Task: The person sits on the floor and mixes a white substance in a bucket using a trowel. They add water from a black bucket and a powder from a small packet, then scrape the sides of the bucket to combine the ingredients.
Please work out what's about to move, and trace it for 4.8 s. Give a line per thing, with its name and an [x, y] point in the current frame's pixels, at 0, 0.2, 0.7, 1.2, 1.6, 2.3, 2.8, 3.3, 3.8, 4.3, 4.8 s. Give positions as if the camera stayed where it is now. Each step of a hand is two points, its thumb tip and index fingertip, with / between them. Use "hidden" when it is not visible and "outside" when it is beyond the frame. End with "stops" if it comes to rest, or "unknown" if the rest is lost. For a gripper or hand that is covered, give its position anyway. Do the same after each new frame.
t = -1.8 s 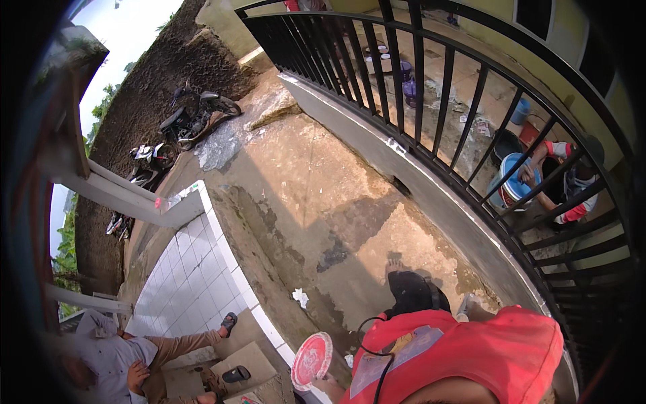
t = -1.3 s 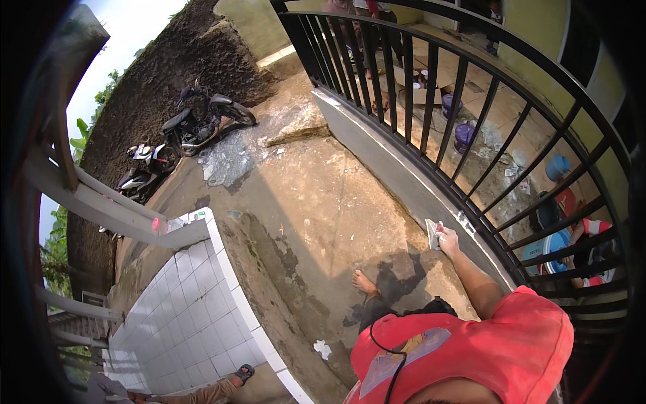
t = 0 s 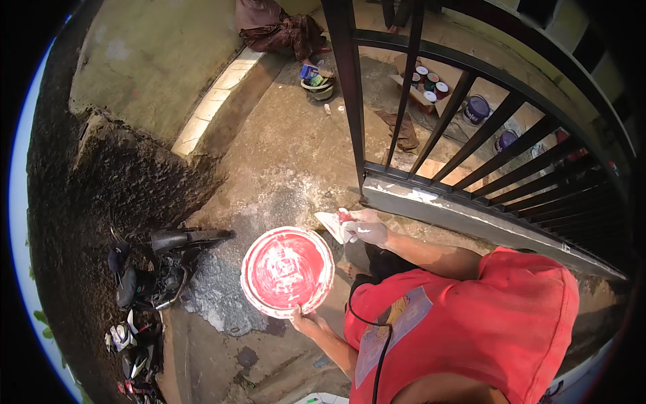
red plastic bucket lid: [288, 272] [254, 229] [238, 131] [260, 61] [300, 34] [388, 34] [469, 52] [472, 48] [487, 39] [532, 59] [563, 79]
red-handled trowel: [334, 224] [291, 198] [251, 95] [291, 48] [318, 55] [423, 48] [501, 83] [525, 108] [563, 135] [565, 133] [562, 94]
left hand: [297, 306]/[289, 300] [249, 262]/[245, 258] [216, 144]/[214, 143] [231, 65]/[235, 63] [273, 35]/[277, 35] [362, 24]/[364, 27] [450, 37]/[448, 42] [458, 36]/[457, 39] [474, 28]/[472, 30] [521, 43]/[519, 45] [556, 66]/[556, 70]
right hand: [346, 226]/[343, 227] [302, 202]/[299, 202] [258, 96]/[257, 94] [290, 51]/[290, 54] [315, 57]/[317, 59] [419, 49]/[418, 52] [500, 79]/[500, 81] [526, 107]/[526, 109] [566, 134]/[565, 135] [567, 133]/[565, 133] [561, 92]/[560, 92]

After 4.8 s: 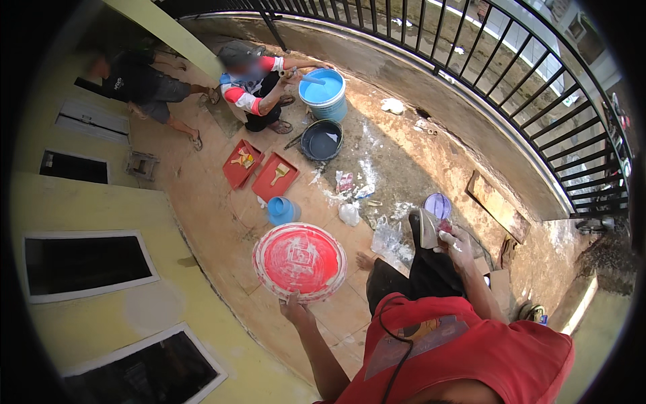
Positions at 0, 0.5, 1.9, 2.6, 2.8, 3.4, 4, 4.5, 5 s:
red plastic bucket lid: [300, 263] [322, 231] [395, 193] stops
red-handled trowel: [432, 229] [456, 220] [408, 198] [404, 199] [404, 200] [403, 201] [407, 210] stops
small clear plastic powder bag: [349, 213] [349, 213] [349, 213] [349, 213] [350, 213] [358, 208] [365, 205] [390, 207] [405, 215]
left hand: [297, 292]/[285, 284] [317, 255]/[309, 247] [383, 202]/[380, 199] [351, 209]/[344, 205] [347, 217]/[345, 215] [349, 211]/[346, 210] [361, 208]/[360, 206] [389, 206]/[390, 203] [399, 215]/[401, 210]
right hand: [442, 232]/[439, 235] [463, 225]/[459, 224] [411, 204]/[410, 202] [404, 211]/[408, 204] [396, 215]/[398, 209] [407, 207]/[416, 201] [411, 221]/[412, 215] [402, 204]/[393, 200] [418, 216]/[414, 212]

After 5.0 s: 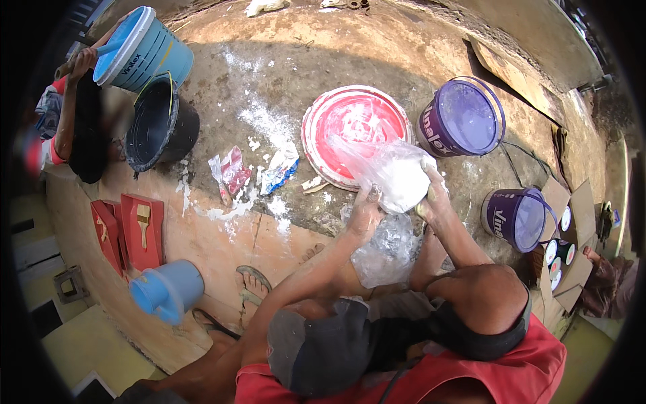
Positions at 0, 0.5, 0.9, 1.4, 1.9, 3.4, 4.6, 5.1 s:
small clear plastic powder bag: [392, 174] [381, 153] [384, 141] [390, 132] [383, 134] [368, 145] [370, 116] [351, 123]
left hand: [379, 185]/[377, 169] [388, 171]/[389, 164] [393, 157]/[399, 149] [405, 158]/[403, 147] [389, 150]/[391, 147] [357, 167]/[354, 167] [327, 119]/[323, 113] [313, 126]/[315, 113]
right hand: [423, 161]/[408, 156] [406, 137]/[398, 134] [400, 108]/[394, 112] [394, 98]/[398, 108] [389, 104]/[388, 114] [378, 121]/[383, 137] [401, 104]/[414, 111] [393, 124]/[391, 114]

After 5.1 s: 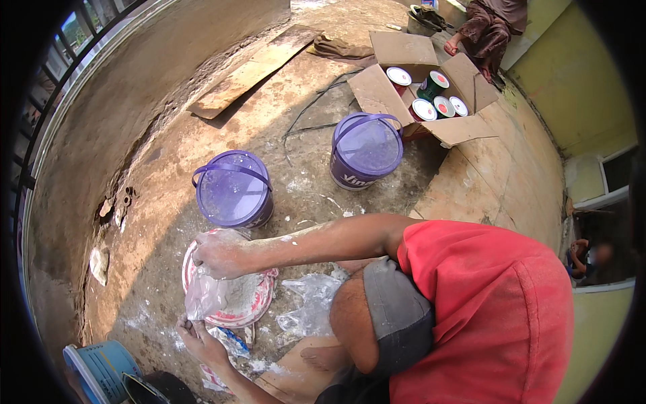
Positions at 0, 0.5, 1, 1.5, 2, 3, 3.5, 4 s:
small clear plastic powder bag: [205, 293] [201, 295] [202, 292] [201, 293] [199, 284] [190, 279] [187, 277] [169, 256]
left hand: [196, 323]/[187, 315] [187, 322]/[183, 318] [179, 316]/[173, 309] [185, 312]/[174, 302] [207, 331]/[201, 327] outside/[204, 403] outside/[178, 399] [174, 400]/[178, 394]
right hand: [212, 269]/[205, 263] [199, 269]/[192, 263] [201, 271]/[189, 262] [205, 282]/[197, 277] [197, 266]/[190, 264] [182, 254]/[173, 249] [173, 252]/[173, 250] [151, 231]/[152, 229]

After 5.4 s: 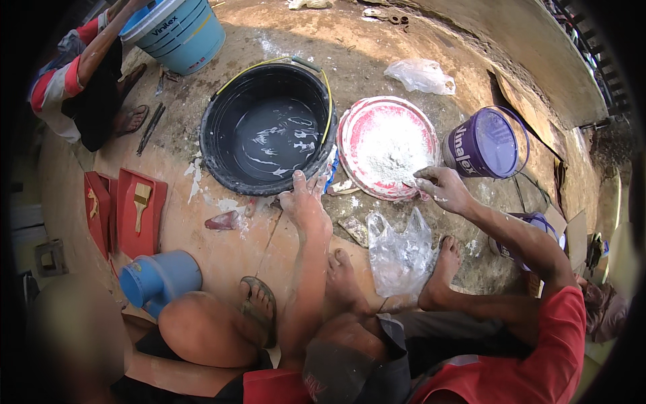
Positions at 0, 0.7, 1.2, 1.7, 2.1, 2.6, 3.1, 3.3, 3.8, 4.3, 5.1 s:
left hand: [297, 172]/[298, 180] [272, 151]/[275, 153] [273, 137]/[267, 143] [275, 133]/[271, 138] [273, 133]/[272, 139] [277, 128]/[278, 135] [273, 130]/[270, 131] [265, 130]/[268, 133] [270, 131]/[272, 131] [252, 131]/[258, 132] [275, 92]/[293, 83]
right hand: [420, 180]/[417, 174] [292, 142]/[291, 138] [292, 135]/[295, 128] [293, 124]/[298, 119] [288, 119]/[293, 123] [293, 123]/[295, 126] [286, 109]/[291, 117] [290, 112]/[294, 118] [289, 129]/[292, 126] [278, 121]/[282, 119] [297, 87]/[294, 99]

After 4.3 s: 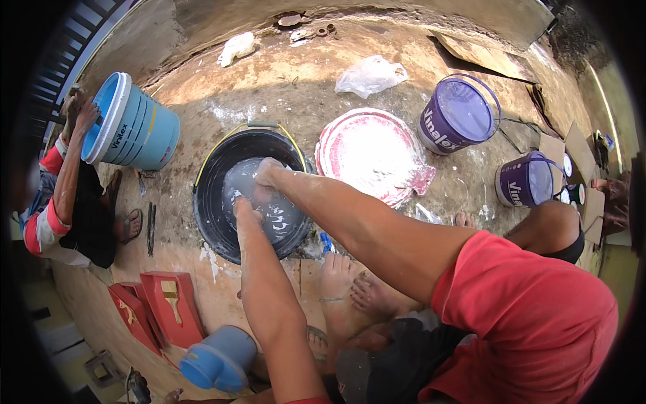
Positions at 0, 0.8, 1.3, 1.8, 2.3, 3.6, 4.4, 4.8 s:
left hand: [239, 200]/[245, 198] [241, 164]/[253, 148] [345, 147]/[355, 149] [211, 221]/[214, 223] [221, 230]/[220, 227] [222, 231]/[221, 228] [222, 232]/[221, 229] [226, 226]/[225, 223]
right hand: [258, 184]/[260, 179] [257, 153]/[260, 166] [370, 144]/[375, 151] [247, 178]/[253, 185] [252, 195]/[262, 205] [250, 202]/[257, 207] [273, 174]/[288, 182] [368, 152]/[377, 154]

